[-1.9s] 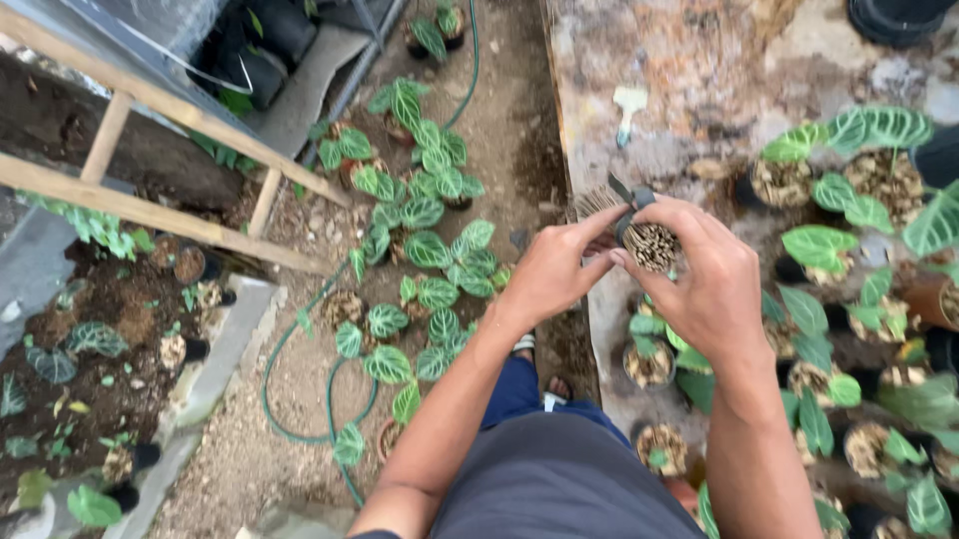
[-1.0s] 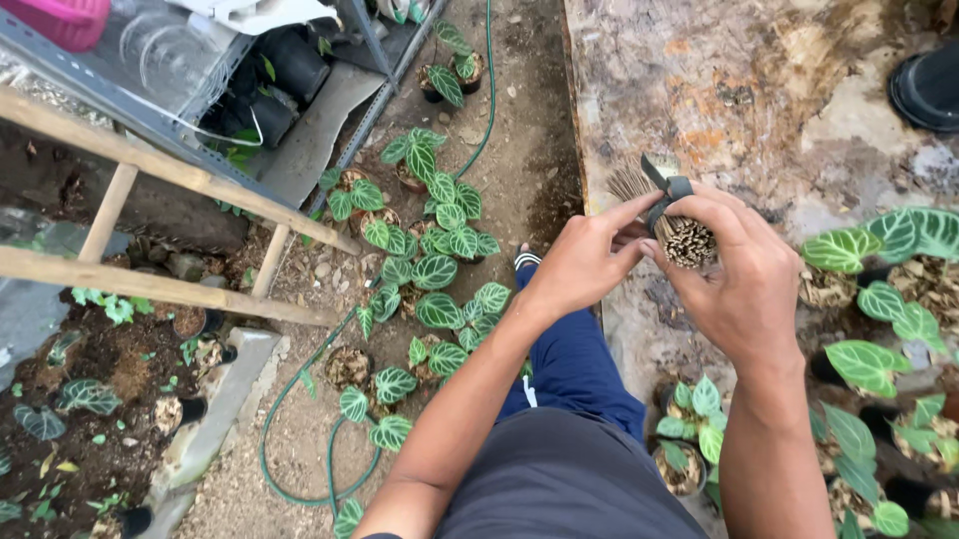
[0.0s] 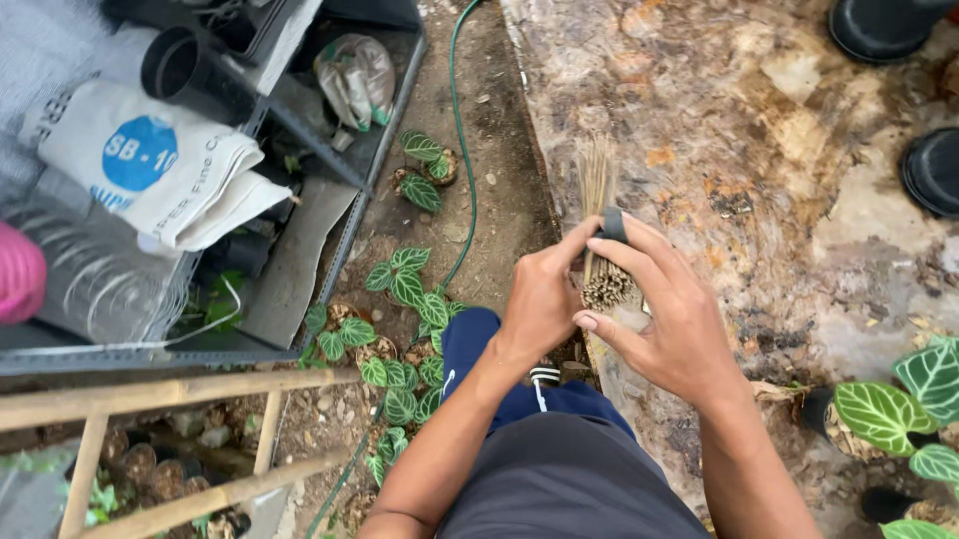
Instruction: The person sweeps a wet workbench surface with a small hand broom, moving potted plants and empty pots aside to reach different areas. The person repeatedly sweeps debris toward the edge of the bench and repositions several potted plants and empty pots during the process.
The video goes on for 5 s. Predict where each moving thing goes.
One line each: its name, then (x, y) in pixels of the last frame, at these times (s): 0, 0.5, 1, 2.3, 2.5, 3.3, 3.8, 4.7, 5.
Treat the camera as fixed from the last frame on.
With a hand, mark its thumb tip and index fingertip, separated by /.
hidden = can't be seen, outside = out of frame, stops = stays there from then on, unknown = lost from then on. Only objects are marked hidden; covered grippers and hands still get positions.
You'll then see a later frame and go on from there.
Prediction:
stick hand broom: (601, 225) (665, 111) (729, 5) (723, 42) (771, 133) (692, 36) (786, 210) (825, 194) (792, 147)
left hand: (572, 276)/(595, 212) (647, 144)/(675, 88) (666, 57)/(705, 31) (708, 95)/(710, 74) (728, 154)/(747, 141) (681, 87)/(675, 75) (760, 188)/(773, 179) (815, 137)/(827, 126) (790, 130)/(799, 119)
right hand: (582, 318)/(601, 244) (709, 115)/(672, 138) (706, 38)/(714, 29) (680, 98)/(696, 89) (721, 153)/(732, 157) (671, 79)/(649, 84) (773, 201)/(787, 211) (810, 192)/(830, 195) (760, 157)/(782, 156)

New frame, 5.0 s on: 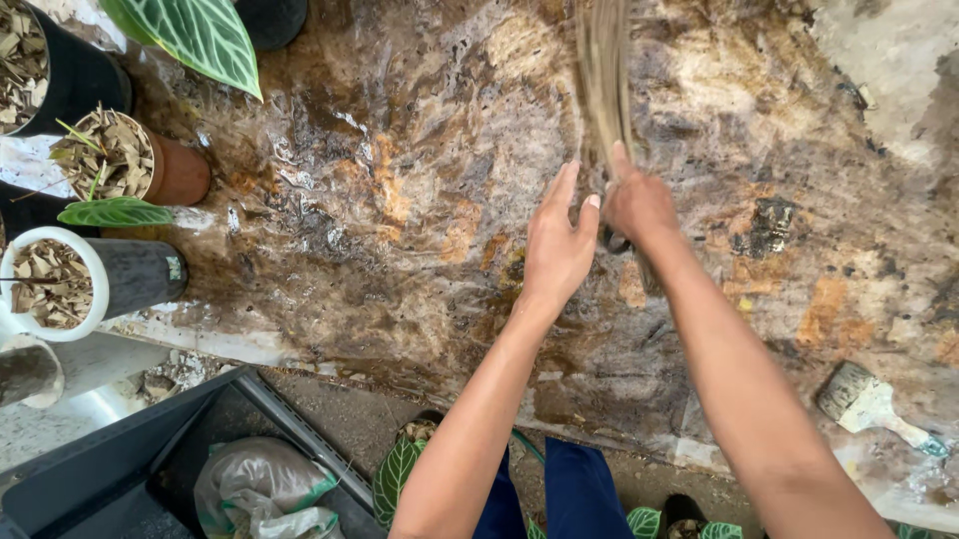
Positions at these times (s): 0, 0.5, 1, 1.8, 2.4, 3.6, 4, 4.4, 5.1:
stick hand broom: (611, 120) (577, 98) (411, 174) (412, 188) outside (345, 218) (502, 189) (379, 280) (432, 241)
left hand: (592, 195)/(570, 158) (491, 209)/(471, 173) (428, 193)/(400, 162) (492, 314)/(490, 311) (474, 32)/(460, 1) (383, 282)/(373, 258) (540, 296)/(533, 257) (437, 339)/(420, 317) (483, 321)/(474, 315)
right hand: (615, 183)/(623, 137) (582, 148)/(581, 103) (470, 243)/(470, 208) (438, 255)/(437, 211) (481, 9)/outside (405, 293)/(408, 295) (541, 285)/(540, 278) (448, 354)/(454, 351) (470, 317)/(477, 300)

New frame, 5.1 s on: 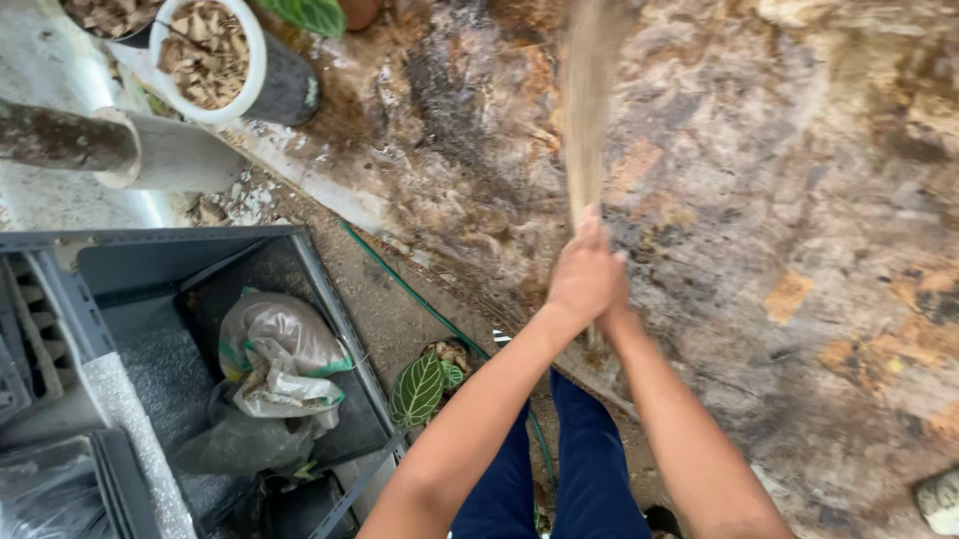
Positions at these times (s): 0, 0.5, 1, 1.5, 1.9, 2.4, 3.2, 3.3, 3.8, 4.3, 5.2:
stick hand broom: (586, 172) (552, 176) (424, 219) (398, 236) (492, 182) (485, 198) (526, 166) (601, 131) (627, 15) outside (640, 19)
left hand: (614, 271)/(602, 262) (583, 275)/(574, 237) (443, 297)/(434, 277) (430, 317)/(424, 290) (494, 266)/(479, 232) (454, 296)/(443, 258) (542, 242)/(521, 203) (569, 231)/(550, 189) (607, 58)/(589, 37) outside outside
right hand: (579, 265)/(590, 252) (591, 271)/(596, 272) (468, 312)/(472, 296) (459, 311)/(463, 306) (513, 255)/(523, 252) (520, 298)/(525, 259) (578, 256)/(573, 210) (621, 226)/(632, 173) (609, 109)/(637, 63) (554, 70)/(593, 30) (593, 99)/(640, 57)

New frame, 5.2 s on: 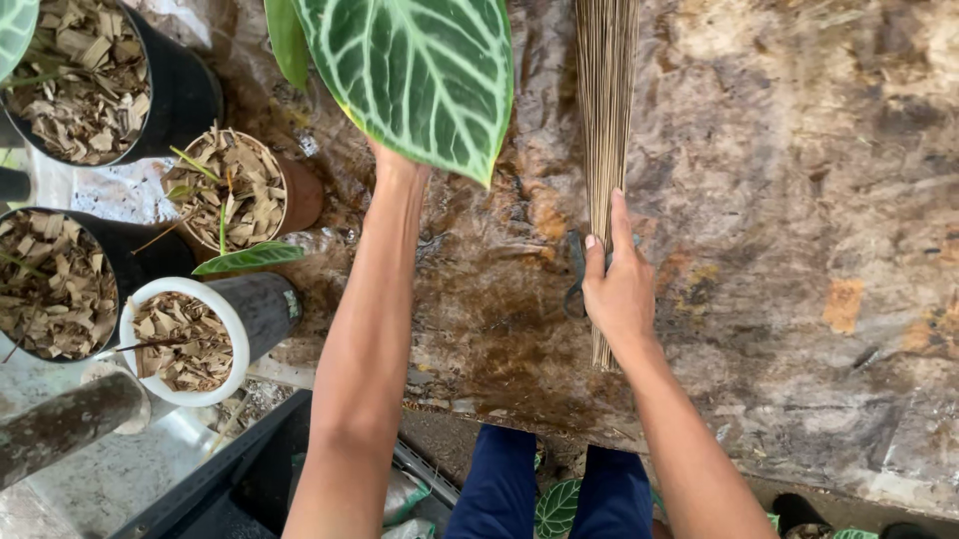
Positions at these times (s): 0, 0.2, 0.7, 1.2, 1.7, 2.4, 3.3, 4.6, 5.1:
stick hand broom: (605, 150) (639, 176) (745, 349) (870, 377) outside outside (614, 143) (674, 84) (464, 215)
large-leaf anthurium in black pot: (412, 67) (462, 84) (805, 176) outside outside outside stops
left hand: (375, 83)/(394, 64) (435, 101)/(449, 79) (735, 190)/(745, 175) outside outside (941, 274)/(926, 244) (583, 228)/(580, 197) (537, 163)/(520, 127) (468, 270)/(460, 236)
right hand: (591, 238)/(622, 183) (623, 271)/(654, 224) (731, 345)/(769, 306) (857, 399)/(884, 366) (883, 422)/(953, 378) (930, 346)/outside (606, 244)/(626, 189) (669, 149)/(686, 101) (550, 323)/(536, 279)

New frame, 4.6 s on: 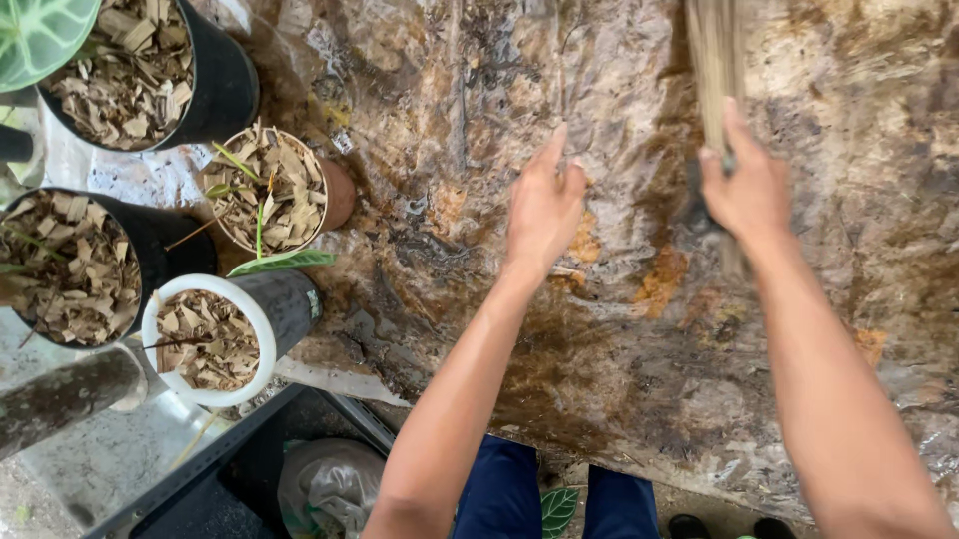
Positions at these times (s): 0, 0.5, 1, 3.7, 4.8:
stick hand broom: (719, 90) (491, 209) (598, 160) (698, 128) (687, 193)
left hand: (575, 163)/(558, 124) (497, 267)/(489, 232) (534, 251)/(523, 215) (704, 168)/(665, 115) (693, 239)/(658, 180)
right hand: (708, 156)/(730, 107) (571, 325)/(560, 279) (606, 253)/(608, 220) unknown

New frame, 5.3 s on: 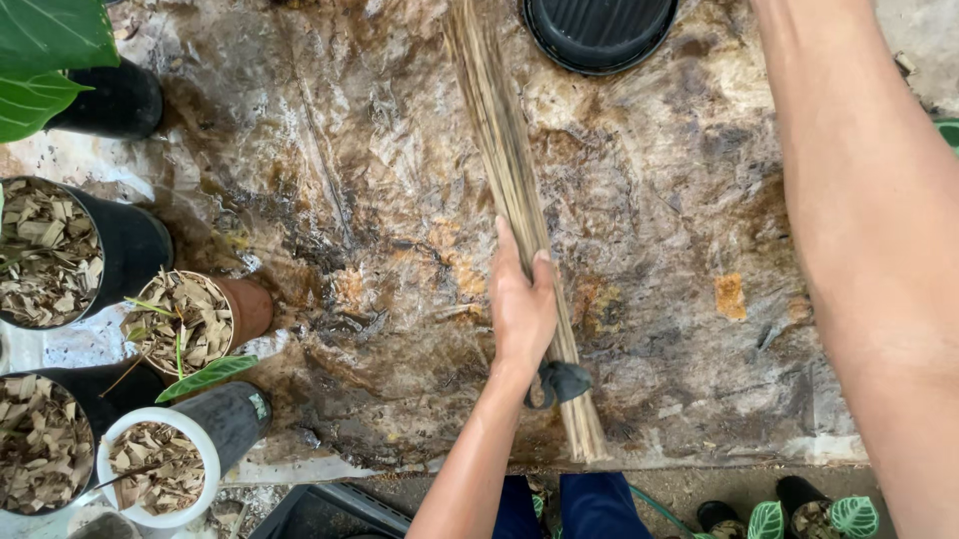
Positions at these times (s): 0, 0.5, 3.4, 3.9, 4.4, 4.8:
stick hand broom: (523, 217) (572, 174) (432, 238) (392, 260) (387, 274) (342, 292)
silver-veined anthurium in black pot: hidden (728, 21) (702, 255) stops
empty ribbed black plastic pot: (599, 22) (599, 22) (599, 22) (546, 65) (497, 104) (548, 278)
left hand: (541, 257)/(495, 216) (589, 203)/(530, 153) (450, 293)/(409, 250) (418, 317)/(374, 277) (411, 329)/(366, 288) (371, 360)/(326, 314)

